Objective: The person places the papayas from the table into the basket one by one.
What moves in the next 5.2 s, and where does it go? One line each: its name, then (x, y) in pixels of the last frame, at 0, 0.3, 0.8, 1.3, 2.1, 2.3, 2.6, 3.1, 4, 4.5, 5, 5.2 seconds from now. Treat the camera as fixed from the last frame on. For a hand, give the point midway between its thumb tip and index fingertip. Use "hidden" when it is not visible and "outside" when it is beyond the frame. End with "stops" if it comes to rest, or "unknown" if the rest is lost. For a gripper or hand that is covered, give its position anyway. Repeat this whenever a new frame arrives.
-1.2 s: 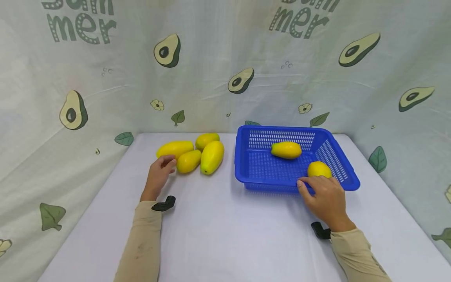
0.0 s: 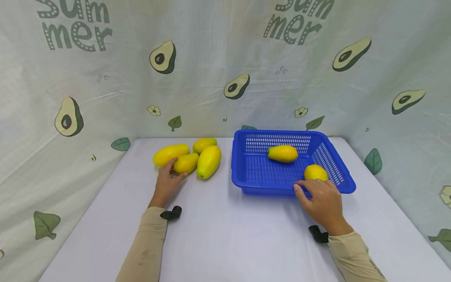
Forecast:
small yellow papaya: (186, 164) (186, 164) (186, 165) (186, 167) (184, 169) (184, 169) (180, 170) (181, 170) (181, 164) (186, 160) (189, 155) (191, 154)
left hand: (180, 166) (181, 167) (181, 169) (180, 171) (181, 172) (180, 172) (176, 173) (177, 173) (175, 166) (181, 162) (185, 156) (187, 154)

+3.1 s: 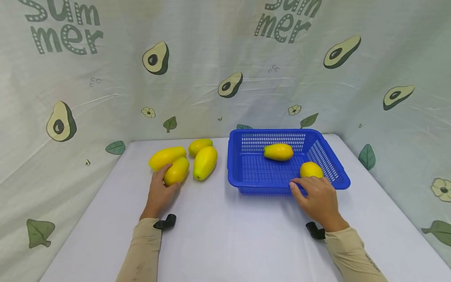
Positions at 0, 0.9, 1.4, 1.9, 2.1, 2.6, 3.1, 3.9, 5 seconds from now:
small yellow papaya: (177, 172) (176, 165) (181, 161) (184, 156) (186, 154) (193, 150) (200, 146) (212, 139) (232, 129)
left hand: (173, 175) (171, 167) (177, 163) (181, 157) (182, 155) (188, 150) unknown

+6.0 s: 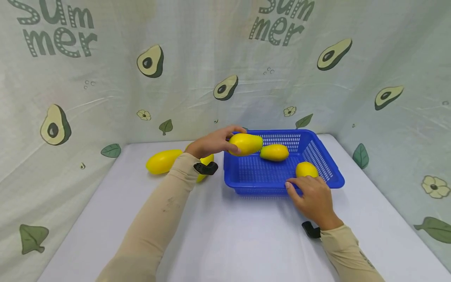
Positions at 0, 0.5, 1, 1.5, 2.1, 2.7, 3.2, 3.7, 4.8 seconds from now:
small yellow papaya: (245, 144) (255, 142) (263, 143) (263, 141) (258, 138) (252, 139) (258, 157) stops
left hand: (245, 143) (254, 140) (263, 140) (264, 139) (260, 135) (255, 137) (255, 138) (242, 137) (212, 141)

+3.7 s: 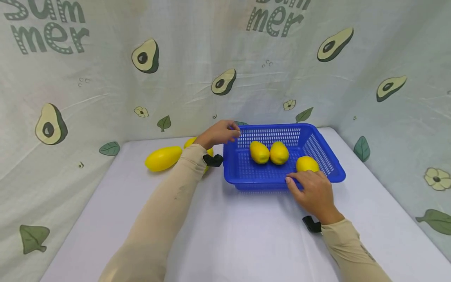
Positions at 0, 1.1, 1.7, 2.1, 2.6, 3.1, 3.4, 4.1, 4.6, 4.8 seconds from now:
large yellow papaya: (206, 160) (206, 160) (206, 160) (206, 160) (197, 161) (193, 161) (191, 158) (195, 164) stops
left hand: (241, 133) (210, 138) (185, 153) (187, 159) (191, 160) (194, 160) (195, 160) (198, 162) stops

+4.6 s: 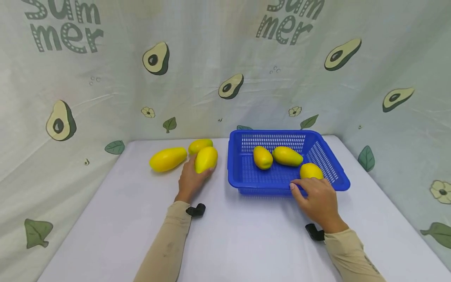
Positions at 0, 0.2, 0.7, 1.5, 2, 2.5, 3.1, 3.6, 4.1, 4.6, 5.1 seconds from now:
large yellow papaya: (206, 161) (206, 161) (206, 160) (205, 160) (204, 160) (206, 156) (205, 151) (211, 147) (219, 142) (227, 138) (234, 135)
left hand: (203, 163) (203, 163) (202, 163) (201, 161) (201, 162) (202, 158) (202, 151) (208, 146) (216, 141) (224, 136) (232, 134)

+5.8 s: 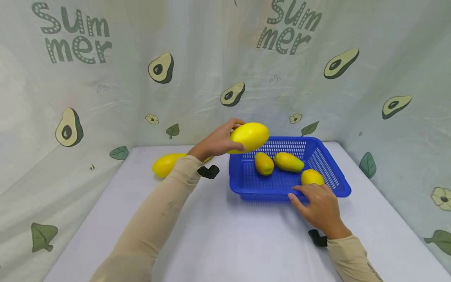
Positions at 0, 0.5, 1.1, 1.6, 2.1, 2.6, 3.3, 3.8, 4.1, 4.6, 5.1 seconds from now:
large yellow papaya: (249, 138) (261, 141) (272, 153) (277, 157) (283, 158) (284, 157) (273, 178) stops
left hand: (247, 135) (261, 138) (273, 151) (280, 154) (288, 154) (290, 153) (284, 133) (252, 134) (233, 133) (203, 144) (190, 149)

